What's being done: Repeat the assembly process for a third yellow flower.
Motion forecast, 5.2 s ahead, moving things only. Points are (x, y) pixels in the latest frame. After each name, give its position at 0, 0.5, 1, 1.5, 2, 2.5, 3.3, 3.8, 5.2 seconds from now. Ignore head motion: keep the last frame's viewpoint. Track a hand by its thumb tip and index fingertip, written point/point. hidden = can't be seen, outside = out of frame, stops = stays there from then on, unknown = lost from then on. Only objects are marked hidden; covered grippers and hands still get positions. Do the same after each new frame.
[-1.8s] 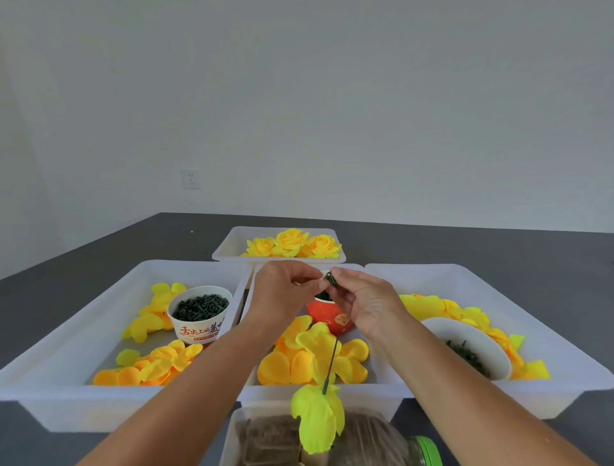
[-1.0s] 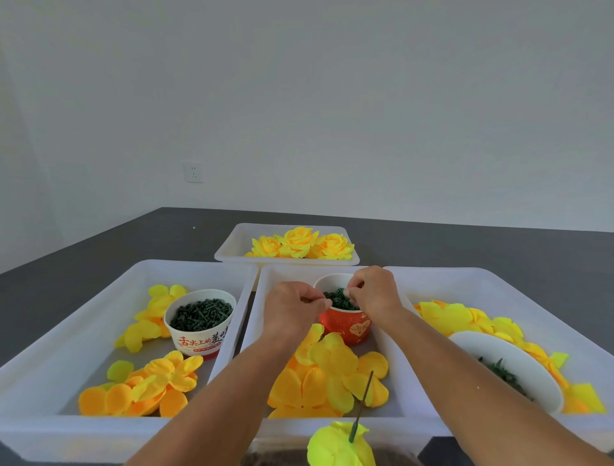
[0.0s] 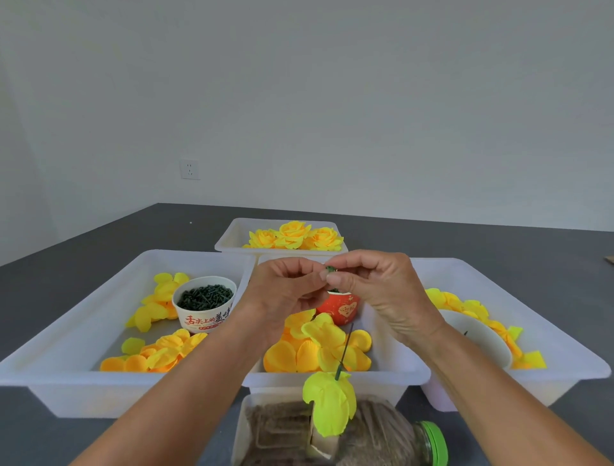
small green plastic flower cup: (330, 273) (363, 307) (356, 329) (346, 329) (343, 335) (337, 374) (339, 380) (334, 383) (336, 387)
left hand: (329, 273)/(331, 277) (354, 354)/(352, 339) (357, 355)/(355, 350) (357, 357)/(352, 354) (357, 359)/(344, 362) (342, 369)/(341, 356) (341, 369)/(341, 365) (339, 372)/(341, 382) (340, 378)/(338, 384)
right hand: (329, 280)/(327, 264) (372, 329)/(357, 294) (354, 350)/(353, 316) (348, 347)/(346, 326) (337, 347)/(342, 334) (331, 389)/(332, 370) (344, 390)/(334, 371) (329, 390)/(328, 385) (333, 387)/(336, 389)

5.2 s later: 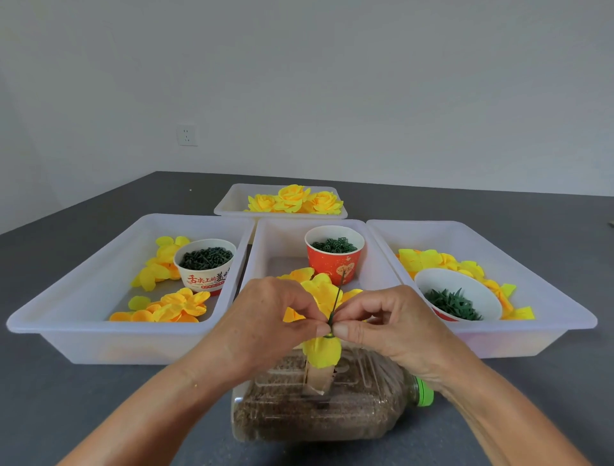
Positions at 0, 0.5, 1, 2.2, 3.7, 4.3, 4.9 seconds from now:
yellow rounded four-petal layer: (321, 290) (321, 290) (313, 287) (321, 252) (343, 282) (339, 279) (343, 284)
left hand: (334, 324)/(332, 328) (338, 325)/(329, 331) (328, 322)/(326, 324) (313, 249)/(309, 242) (319, 282)/(330, 264) (313, 276)/(322, 260) (316, 282)/(328, 263)
right hand: (326, 332)/(329, 333) (343, 307)/(342, 307) (318, 287)/(296, 277) (324, 263)/(325, 253) (357, 283)/(347, 257) (349, 278)/(343, 258) (354, 285)/(349, 263)

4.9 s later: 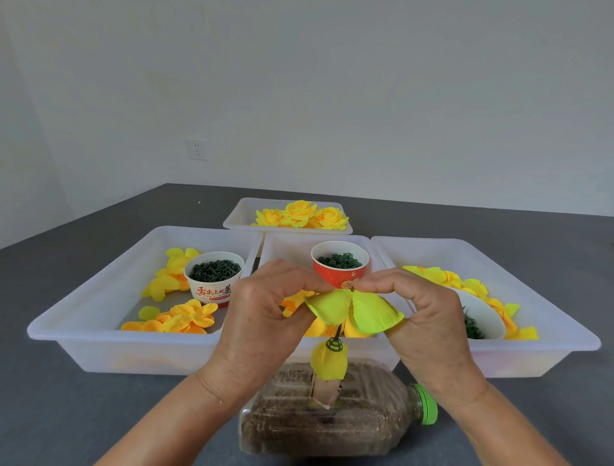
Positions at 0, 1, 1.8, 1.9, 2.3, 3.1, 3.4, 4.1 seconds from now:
yellow rounded four-petal layer: (351, 302) (343, 322) (342, 327) (342, 327) (343, 329) (339, 341) (339, 340) (336, 345)
left hand: (324, 298)/(337, 281) (314, 331)/(320, 302) (311, 363)/(304, 339) (308, 363)/(304, 342) (297, 348)/(297, 336) (309, 341)/(309, 332) (325, 333)/(319, 324) (325, 335)/(322, 321)
right hand: (360, 302)/(356, 281) (349, 323)/(344, 313) (345, 324)/(342, 319) (345, 325)/(342, 320) (346, 330)/(340, 316) (345, 335)/(345, 325) (346, 332)/(347, 323) (343, 343)/(340, 339)

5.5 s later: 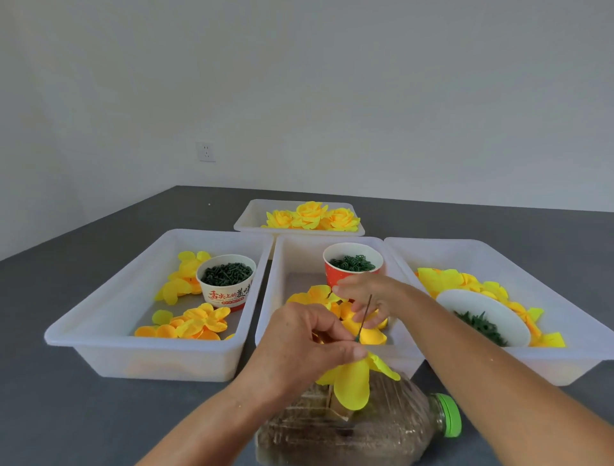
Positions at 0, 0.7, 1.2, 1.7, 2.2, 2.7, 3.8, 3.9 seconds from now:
yellow rounded four-petal layer: (338, 306) (343, 289) (352, 275) (348, 277) (366, 269) (369, 285) (364, 312) (366, 315)
left hand: (371, 353)/(358, 352) (369, 348)/(355, 351) (366, 336)/(360, 343) (346, 286)/(344, 278) (358, 267)/(354, 258) (350, 283)/(353, 274) (347, 303)/(351, 291) (342, 303)/(351, 292)
right hand: (332, 289)/(340, 287) (363, 278)/(360, 273) (366, 260)/(375, 243) (358, 266)/(371, 246) (362, 281)/(360, 275) (377, 289)/(373, 278) (389, 300)/(371, 292) (394, 293)/(375, 292)

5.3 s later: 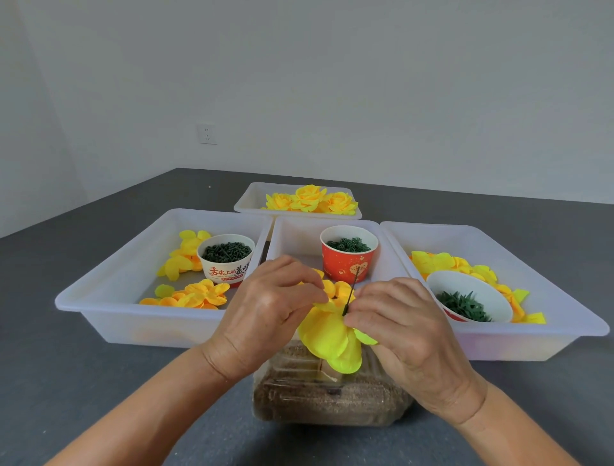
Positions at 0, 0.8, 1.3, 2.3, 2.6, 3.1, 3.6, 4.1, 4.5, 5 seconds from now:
yellow rounded four-petal layer: (336, 326) (339, 329) (344, 333) (354, 333) (353, 334) (354, 328) (353, 332) (349, 334) (347, 338) (345, 339)
yellow pointed four-petal layer: hidden (435, 262) (435, 262) hidden hidden (433, 248) (425, 233) (391, 240) (373, 237) (356, 267)
left hand: (318, 291)/(324, 299) (355, 314)/(344, 306) (346, 318)/(349, 318) (349, 320)/(348, 320) (351, 320)/(349, 321) (356, 319)/(349, 320) (353, 319)/(348, 321) (348, 319)/(344, 317) (348, 318)/(346, 321) (352, 317)/(353, 301)
right hand: (360, 312)/(350, 318) (353, 319)/(350, 306) (348, 312)/(353, 299) (421, 268)/(423, 261) (425, 267)/(420, 265) (441, 236)/(439, 239) (445, 219)/(443, 214) (393, 235)/(389, 227) (382, 241)/(379, 227) (359, 270)/(353, 252)

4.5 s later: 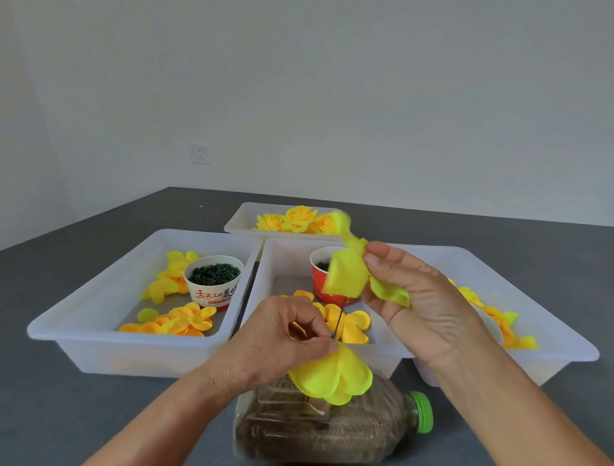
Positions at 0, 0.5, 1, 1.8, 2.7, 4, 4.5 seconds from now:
yellow pointed four-petal layer: (357, 264) (339, 297) (342, 295) (339, 305) (339, 327) (335, 332) (330, 340)
left hand: (335, 346)/(332, 349) (338, 345)/(339, 328) (335, 340)/(323, 339) (338, 342)/(330, 337) (322, 348)/(324, 332) (323, 327)/(321, 310) (321, 336)/(323, 317)
right hand: (367, 267)/(364, 252) (343, 298)/(338, 278) (338, 288)/(335, 277) (341, 301)/(333, 290) (338, 336)/(313, 308) (334, 334)/(317, 294) (330, 339)/(317, 303)

